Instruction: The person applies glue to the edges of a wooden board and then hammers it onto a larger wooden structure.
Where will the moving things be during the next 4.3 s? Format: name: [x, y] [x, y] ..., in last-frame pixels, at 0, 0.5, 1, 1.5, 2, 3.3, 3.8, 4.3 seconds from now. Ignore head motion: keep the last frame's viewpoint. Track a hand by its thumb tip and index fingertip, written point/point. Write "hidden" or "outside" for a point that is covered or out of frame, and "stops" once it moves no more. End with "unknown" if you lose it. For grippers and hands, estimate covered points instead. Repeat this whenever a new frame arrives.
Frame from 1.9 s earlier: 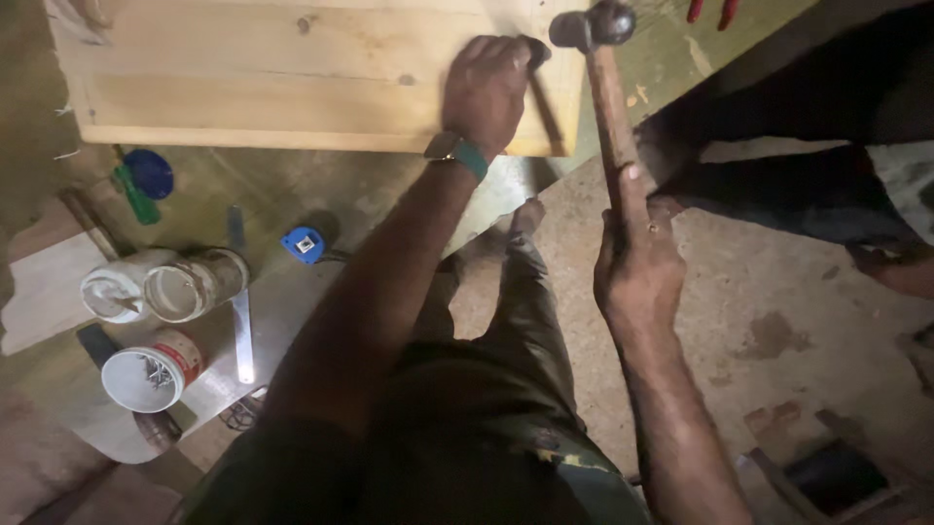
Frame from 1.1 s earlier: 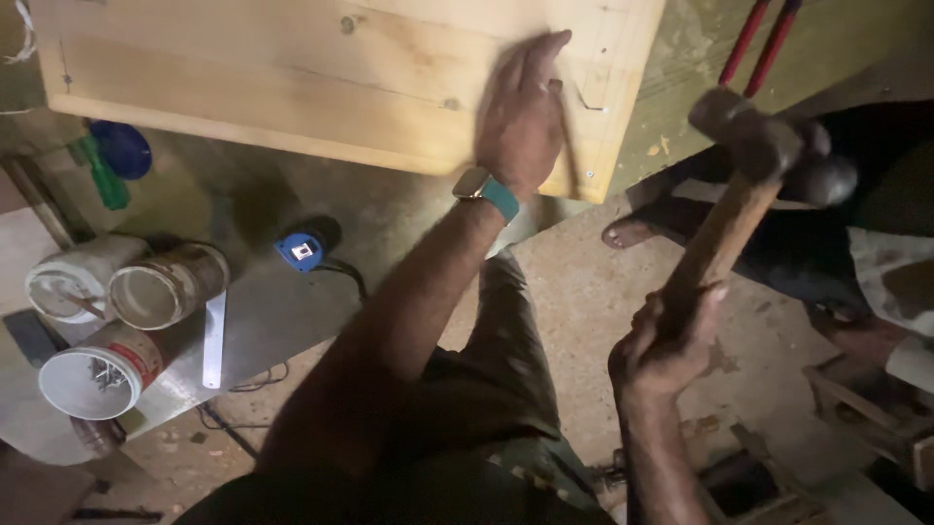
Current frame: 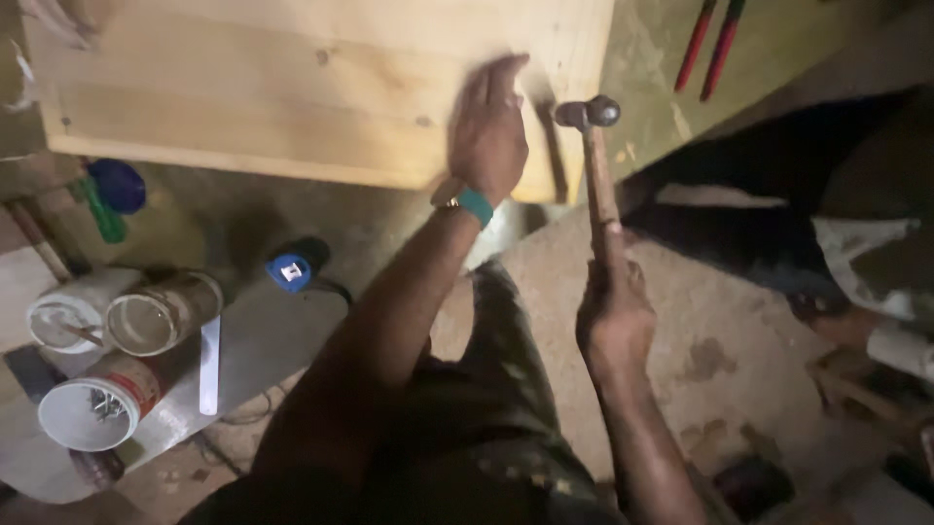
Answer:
ball-peen hammer with wooden handle: [601, 190] [601, 182] [614, 193] [557, 284] [448, 235] [470, 191] [410, 222] [411, 226]
small two-tone wooden board with curved edge: [23, 277] [23, 277] [23, 277] [23, 277] [23, 277] outside [303, 114] [273, 61]
left hand: [518, 98]/[523, 55] [520, 96]/[524, 52] [509, 100]/[514, 57] [434, 274]/[427, 251] [360, 366]/[357, 349] outside [312, 207]/[234, 160] [290, 220]/[208, 206]
right hand: [595, 270]/[614, 227] [596, 270]/[617, 227] [618, 272]/[640, 234] [606, 326]/[605, 299] [489, 288]/[475, 259] [568, 300]/[585, 268] [442, 296]/[444, 262] [487, 295]/[491, 277]

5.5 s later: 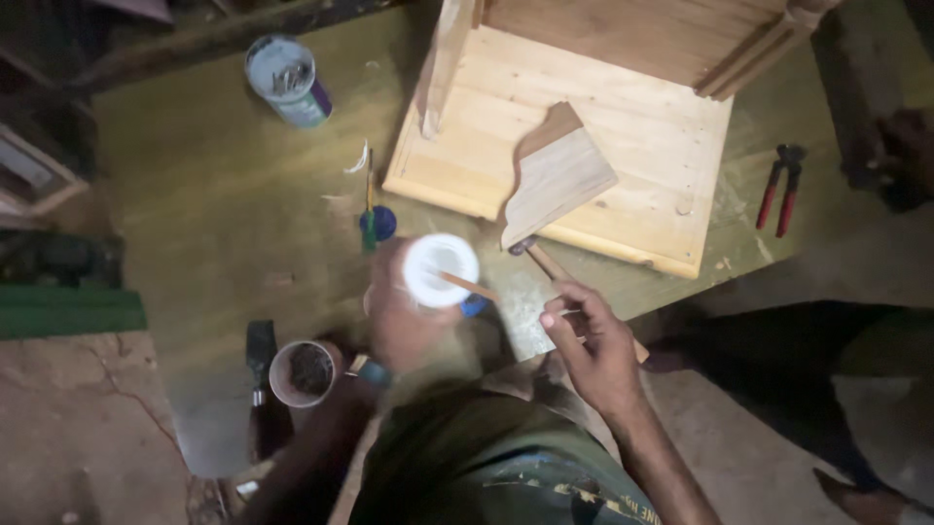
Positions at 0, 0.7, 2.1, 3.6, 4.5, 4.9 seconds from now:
white glue jar: [438, 271] [577, 312] [633, 344] [853, 461] outside [902, 271]
thin wooden glue stick: [466, 284] [580, 341] hidden [741, 420] [778, 392] [751, 305]
left hand: [453, 296]/[419, 244] [557, 329]/[558, 273] [576, 363]/[620, 321] [707, 429]/[713, 365] [753, 400]/[774, 336] [728, 312]/[742, 242]
right hand: [548, 324]/[557, 294] [603, 365]/[600, 349] [604, 371]/[604, 360] [769, 447]/[760, 427] [798, 419]/[785, 401] [767, 327]/[747, 324]

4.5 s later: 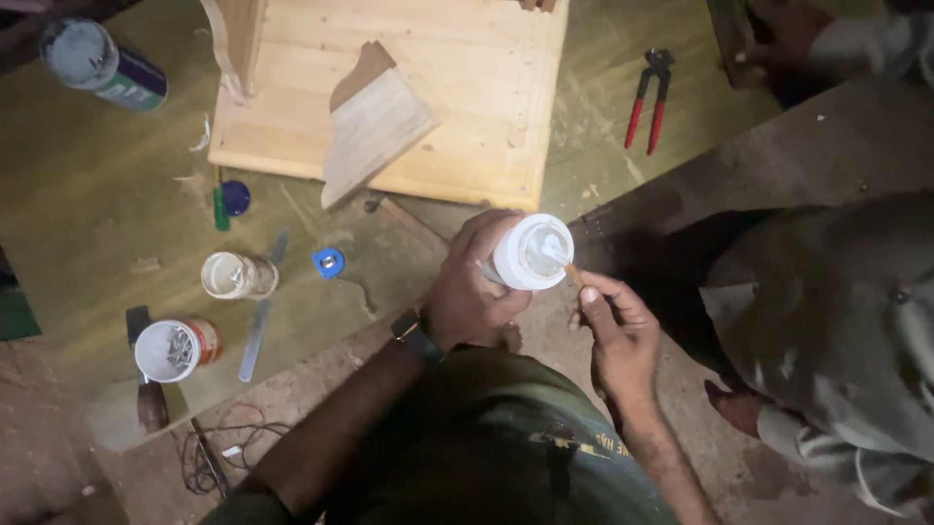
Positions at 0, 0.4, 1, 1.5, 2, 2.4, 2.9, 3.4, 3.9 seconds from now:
small two-tone wooden board with curved edge: [374, 122] [374, 122] [374, 122] [376, 85] [388, 84] [372, 62] [432, 68] [469, 89] [461, 89]
white glue jar: [530, 252] [465, 130] [464, 90] [470, 79] stops
thin wooden glue stick: [571, 271] [540, 191] [515, 122] [516, 118] [516, 118] [503, 127] [523, 71] [528, 59] [520, 108]
left hand: [523, 284]/[516, 215] [491, 205]/[475, 131] [469, 152]/[447, 89] [404, 117]/[330, 91] [420, 146]/[357, 65] [405, 132]/[346, 56] [445, 169]/[409, 54] [468, 199]/[452, 67] [469, 195]/[442, 67]
right hand: [585, 293]/[577, 278] [552, 211]/[538, 213] [525, 142]/[514, 146] [526, 140]/[516, 143] [524, 143]/[514, 145] [516, 143]/[507, 147] [543, 101]/[538, 96] [546, 115]/[544, 74] [529, 156]/[531, 134]

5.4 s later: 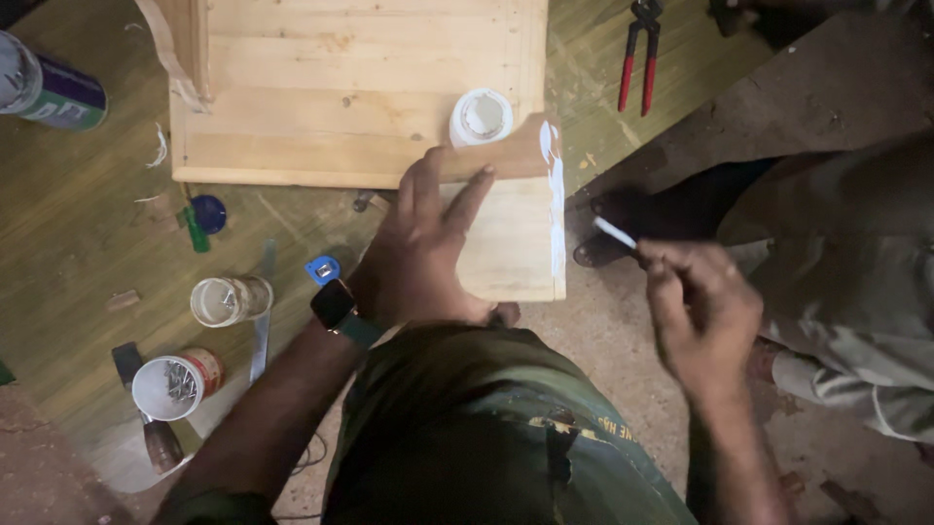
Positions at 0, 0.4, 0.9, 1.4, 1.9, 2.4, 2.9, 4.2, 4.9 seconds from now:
small two-tone wooden board with curved edge: [504, 219] [516, 254] [513, 255] [507, 239] [511, 244] [510, 241] [513, 238] [513, 212] [505, 190]
thin wooden glue stick: [620, 236] [611, 176] [614, 190] [570, 284] [608, 231] [580, 215] [585, 206] [577, 168] [586, 255]
left hand: [505, 314]/[483, 170] [506, 338]/[511, 202] [504, 341]/[506, 203] [510, 329]/[494, 190] [508, 334]/[499, 192] [500, 334]/[500, 192] [501, 326]/[504, 190] [527, 309]/[498, 166] [509, 283]/[476, 146]
right hand: [655, 269]/[645, 255] [641, 189]/[638, 176] [636, 206]/[633, 193] [599, 304]/[592, 295] [634, 264]/[630, 246] [605, 262]/[595, 229] [603, 265]/[600, 228] [591, 203]/[594, 170] [606, 291]/[599, 270]

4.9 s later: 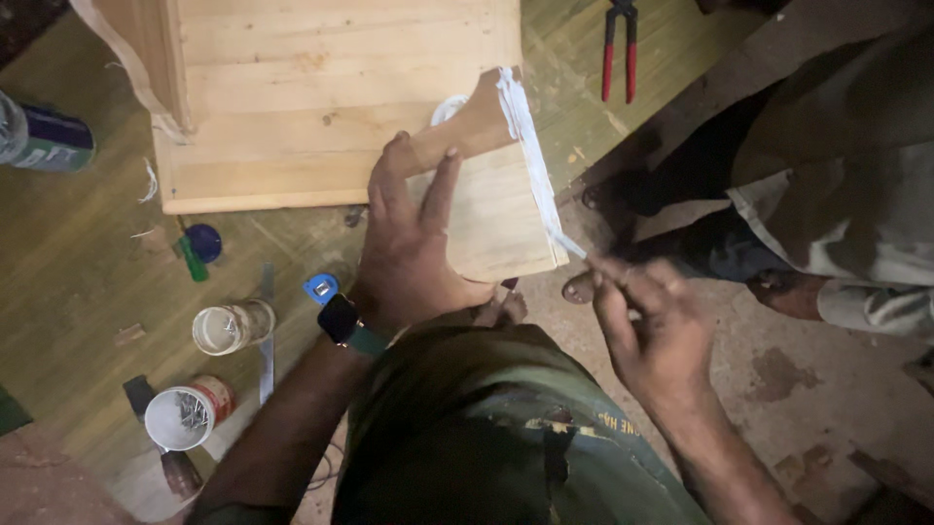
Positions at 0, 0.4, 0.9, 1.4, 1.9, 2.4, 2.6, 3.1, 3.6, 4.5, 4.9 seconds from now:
small two-tone wooden board with curved edge: [485, 190] [481, 182] [486, 183] [485, 182] [489, 185] [489, 186] [491, 188] [497, 195] [494, 202] [510, 246] [464, 217]
thin wooden glue stick: [575, 248] [582, 255] [578, 266] [573, 270] [578, 268] [580, 264] [587, 261] [577, 241] [572, 211] [582, 192] [577, 297]
left hand: [500, 283]/[449, 148] [502, 277]/[441, 145] [505, 284]/[443, 149] [504, 271]/[442, 147] [510, 280]/[447, 151] [512, 277]/[449, 150] [508, 281]/[448, 153] [502, 287]/[451, 155] [500, 295]/[460, 161] [508, 327]/[487, 194] [486, 303]/[429, 173]
right hand: [599, 283]/[590, 262] [604, 300]/[600, 282] [598, 301]/[599, 279] [595, 299]/[588, 287] [600, 292]/[595, 280] [584, 297]/[591, 292] [589, 295]/[597, 287] [595, 267]/[594, 254] [600, 233]/[593, 220] [615, 225]/[613, 212] [615, 325]/[607, 306]

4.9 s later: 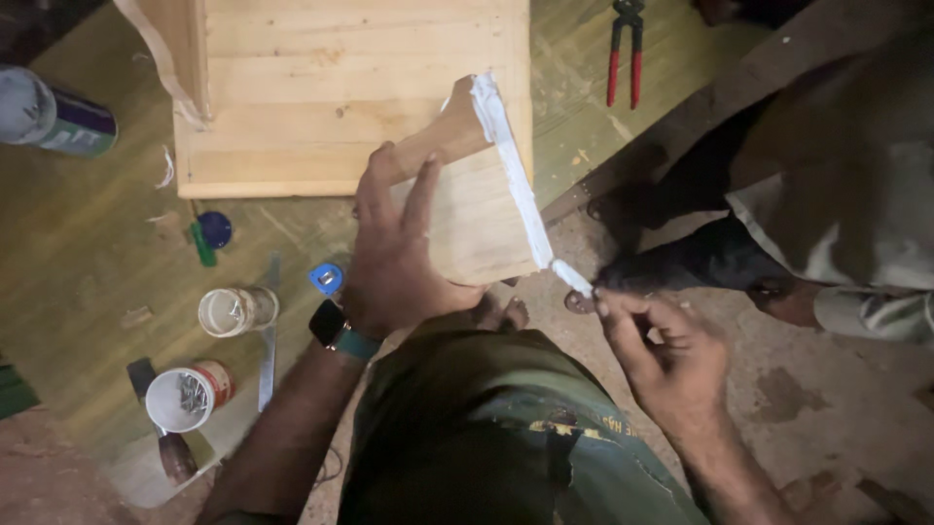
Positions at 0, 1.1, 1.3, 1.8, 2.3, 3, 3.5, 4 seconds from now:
small two-tone wooden board with curved edge: [467, 197] [491, 210] [498, 199] [559, 225] [517, 183] [539, 185] [536, 195] [526, 193]
thin wooden glue stick: [575, 280] [594, 238] [695, 210] [703, 157] [640, 225] [539, 298] [510, 312] [605, 211]
left hand: [486, 283]/[434, 151] [537, 263]/[436, 206] [561, 268]/[441, 188] [520, 258]/[515, 226] [499, 232]/[488, 196] [500, 237]/[490, 190] [481, 238]/[480, 191] [491, 227]/[483, 188]
right hand: [611, 308]/[603, 289] [617, 260]/[626, 246] [674, 237]/[676, 226] [684, 182]/[675, 172] [578, 232]/[603, 204] [511, 300]/[516, 263] [513, 300]/[525, 277] [598, 215]/[617, 187]

